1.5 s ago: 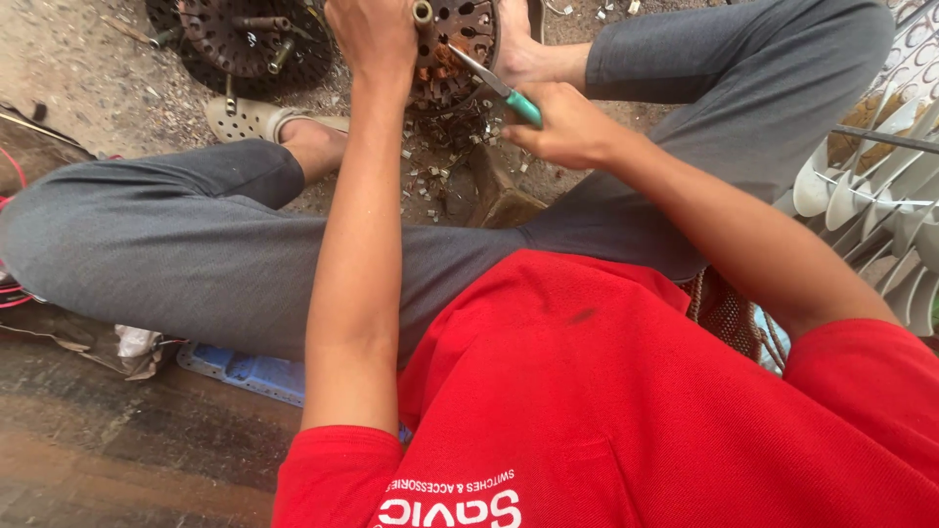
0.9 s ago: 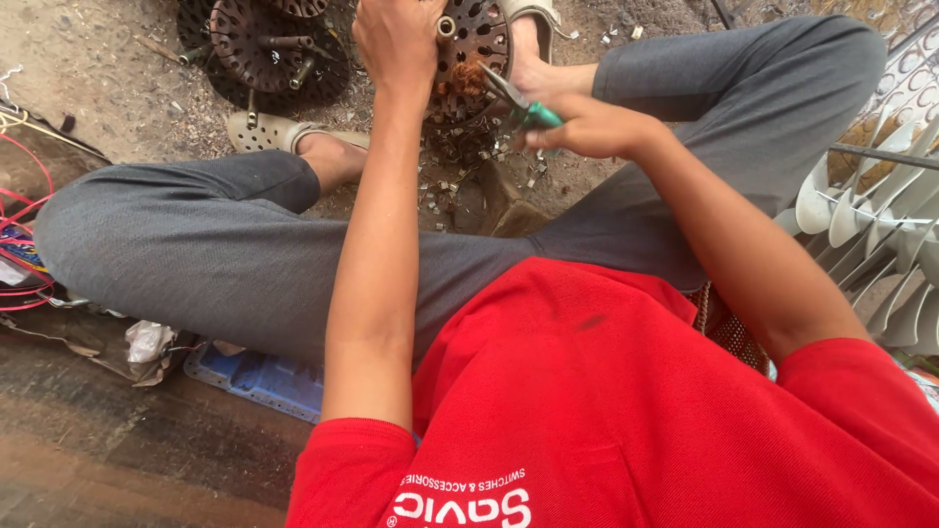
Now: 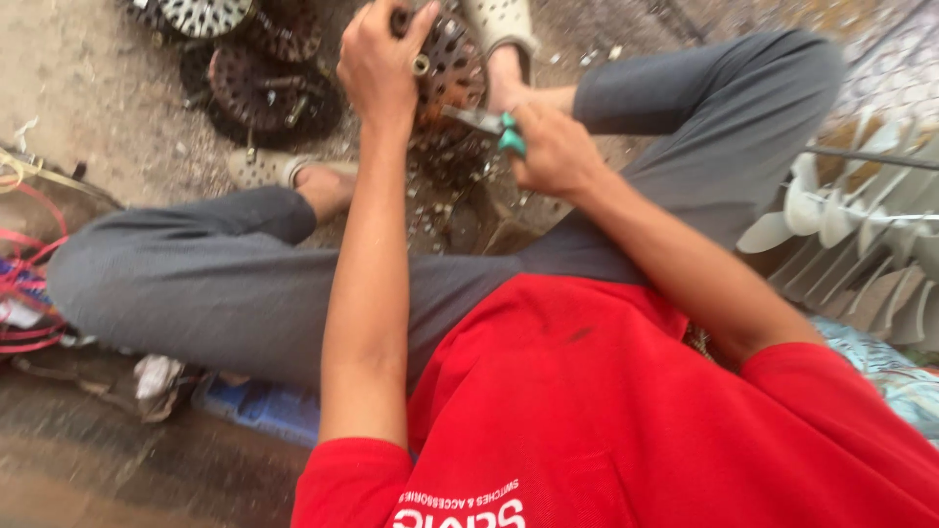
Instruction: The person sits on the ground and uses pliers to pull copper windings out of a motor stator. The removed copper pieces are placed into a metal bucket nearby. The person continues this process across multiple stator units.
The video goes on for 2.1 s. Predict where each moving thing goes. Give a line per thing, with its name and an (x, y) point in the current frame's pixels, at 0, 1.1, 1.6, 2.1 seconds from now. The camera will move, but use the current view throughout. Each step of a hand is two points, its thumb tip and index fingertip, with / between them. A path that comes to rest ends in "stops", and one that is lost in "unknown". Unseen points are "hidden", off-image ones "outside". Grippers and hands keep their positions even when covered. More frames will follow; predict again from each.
green-handled pliers: (493, 125) (509, 123) (476, 100) (469, 84)
rusty motor stator with copper windings: (443, 70) (413, 57) (430, 97) hidden
left hand: (432, 12)/(403, 15) (447, 48)/outside (431, 54)/outside (431, 42)/outside
right hand: (514, 141)/(516, 115) (501, 175)/(478, 143) (490, 164)/(463, 135) (491, 148)/(489, 139)

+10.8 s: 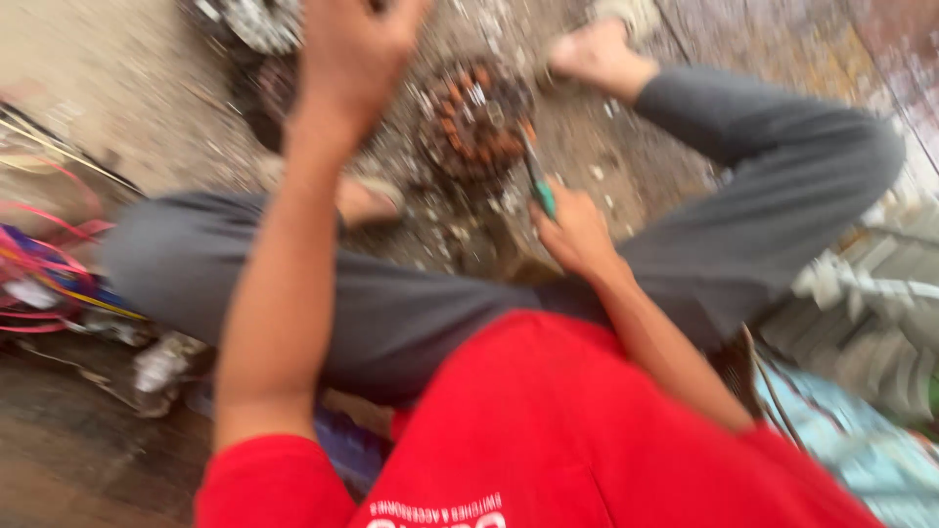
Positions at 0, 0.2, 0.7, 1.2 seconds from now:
green-handled pliers: (538, 182) (546, 182) (496, 183) (444, 183)
right hand: (535, 202)/(539, 190) (540, 215)/(531, 210) (499, 179)/(491, 169) (495, 190)/(484, 176)

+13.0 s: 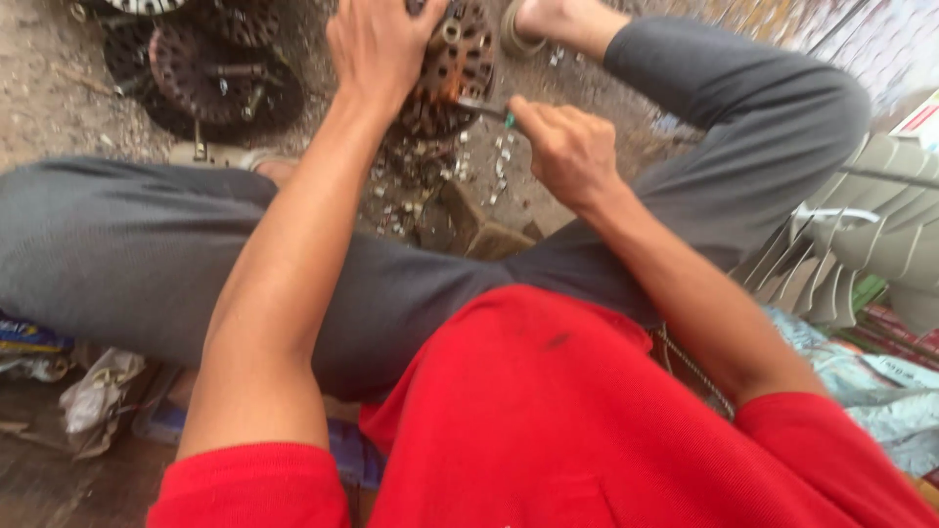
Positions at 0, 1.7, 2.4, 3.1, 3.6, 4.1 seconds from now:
green-handled pliers: (497, 113) (502, 184) (502, 225) (496, 207) (520, 171) (498, 181)
small clump of copper wire: (450, 88) (490, 115) hidden hidden hidden hidden
right hand: (532, 120)/(516, 95) (489, 212)/(502, 218) (503, 225)/(496, 269) (494, 239)/(514, 209) (527, 200)/(514, 193) (501, 200)/(523, 163)

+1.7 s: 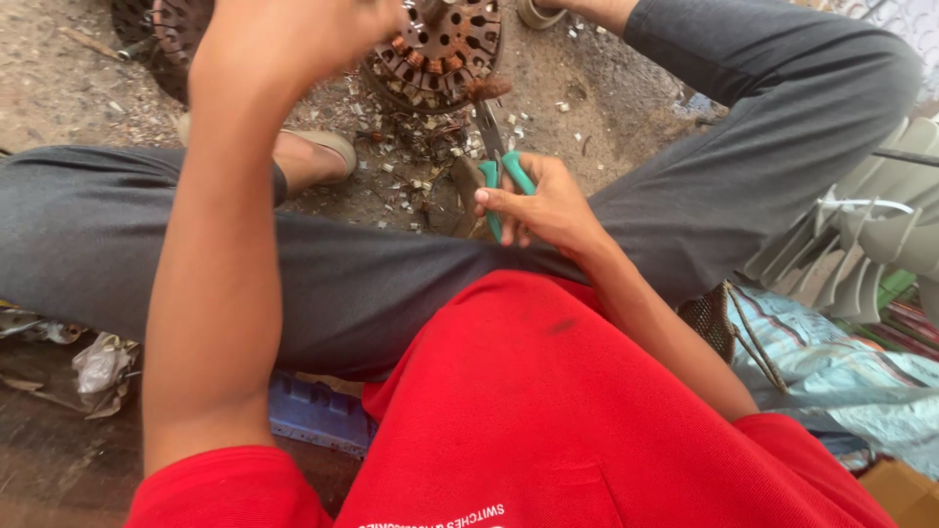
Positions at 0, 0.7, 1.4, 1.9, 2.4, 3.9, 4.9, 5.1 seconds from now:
green-handled pliers: (499, 161) (497, 204) (493, 186) (518, 148) (495, 158) (526, 108) outside outside
right hand: (484, 191)/(498, 197) (498, 204)/(490, 249) (490, 219)/(512, 189) (524, 179)/(512, 171) (498, 179)/(522, 140) (511, 159)/(508, 135) outside outside

